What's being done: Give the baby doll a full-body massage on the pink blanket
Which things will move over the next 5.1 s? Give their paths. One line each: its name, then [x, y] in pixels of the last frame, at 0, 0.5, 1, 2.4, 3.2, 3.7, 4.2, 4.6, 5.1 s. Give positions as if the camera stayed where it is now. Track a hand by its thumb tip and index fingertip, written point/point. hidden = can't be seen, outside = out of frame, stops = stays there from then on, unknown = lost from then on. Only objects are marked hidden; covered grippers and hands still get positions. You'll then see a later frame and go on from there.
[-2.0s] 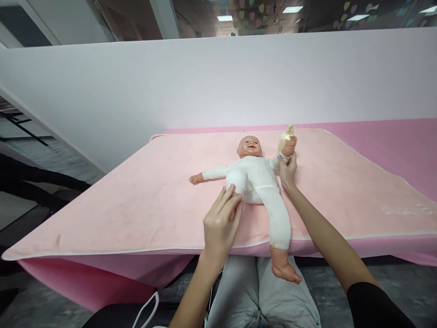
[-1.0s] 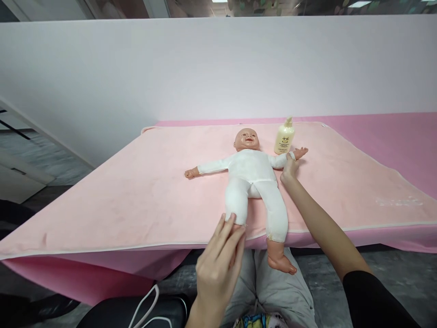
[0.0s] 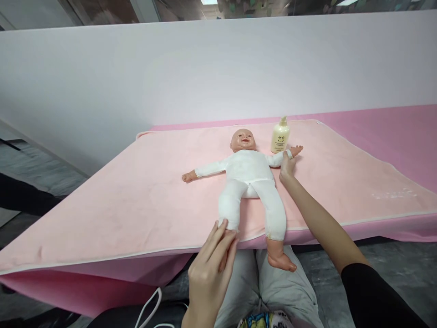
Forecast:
left hand: [232, 245]/[236, 235] [239, 178]/[243, 175] [235, 245]/[241, 234] [242, 186]/[247, 181] [231, 246]/[236, 235] [233, 252]/[231, 232] [217, 165]/[224, 168] [205, 163]/[204, 160] [231, 162]/[225, 145]
right hand: [285, 151]/[291, 147] [260, 164]/[252, 151] [283, 153]/[289, 148] [260, 161]/[259, 149] [288, 153]/[296, 148] [289, 154]/[296, 151] [290, 197]/[298, 182] [271, 264]/[288, 247] [275, 186]/[280, 175]

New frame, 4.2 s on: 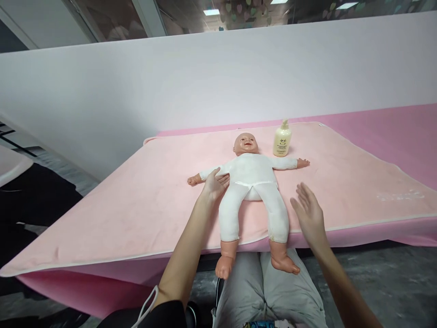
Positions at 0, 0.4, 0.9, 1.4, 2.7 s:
left hand: [221, 168]/[228, 171] [210, 167]/[208, 164] [235, 165]/[228, 149] [226, 160]/[210, 151] unknown
right hand: [293, 199]/[300, 184] [275, 266]/[292, 249] [277, 188]/[282, 177] [300, 225]/[322, 213] [284, 206]/[286, 199]

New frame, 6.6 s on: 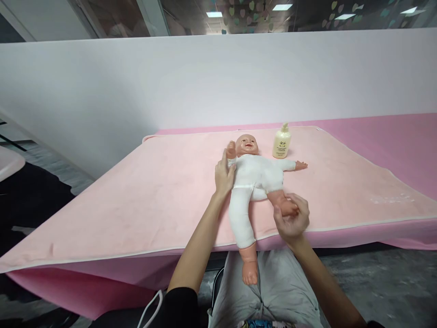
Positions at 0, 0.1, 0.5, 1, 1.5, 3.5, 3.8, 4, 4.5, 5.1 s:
right hand: [276, 206]/[292, 196] [270, 196]/[282, 184] [274, 195]/[284, 182] [305, 239]/[321, 232] [302, 233]/[313, 225] [302, 153]/[302, 153] unknown

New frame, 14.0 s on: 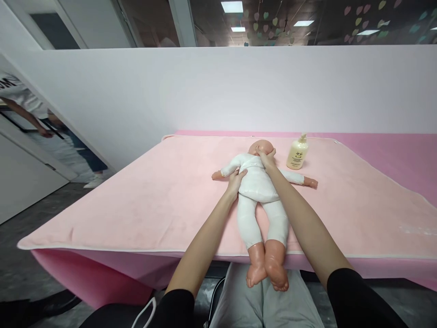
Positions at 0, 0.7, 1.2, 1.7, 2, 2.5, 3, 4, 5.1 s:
left hand: [249, 169]/[248, 168] [246, 173]/[244, 163] [245, 174]/[246, 168] [245, 175]/[247, 169] [245, 173]/[246, 168] [247, 173]/[251, 174] [250, 178]/[253, 181] [252, 178]/[255, 182] [258, 181]/[260, 181]
right hand: [256, 149]/[275, 148] [261, 157]/[268, 155] [277, 169]/[273, 168] [282, 171]/[277, 172] [283, 171]/[278, 172] [283, 170]/[279, 171] [283, 172]/[279, 172] [274, 193]/[271, 190] [268, 180]/[262, 173]

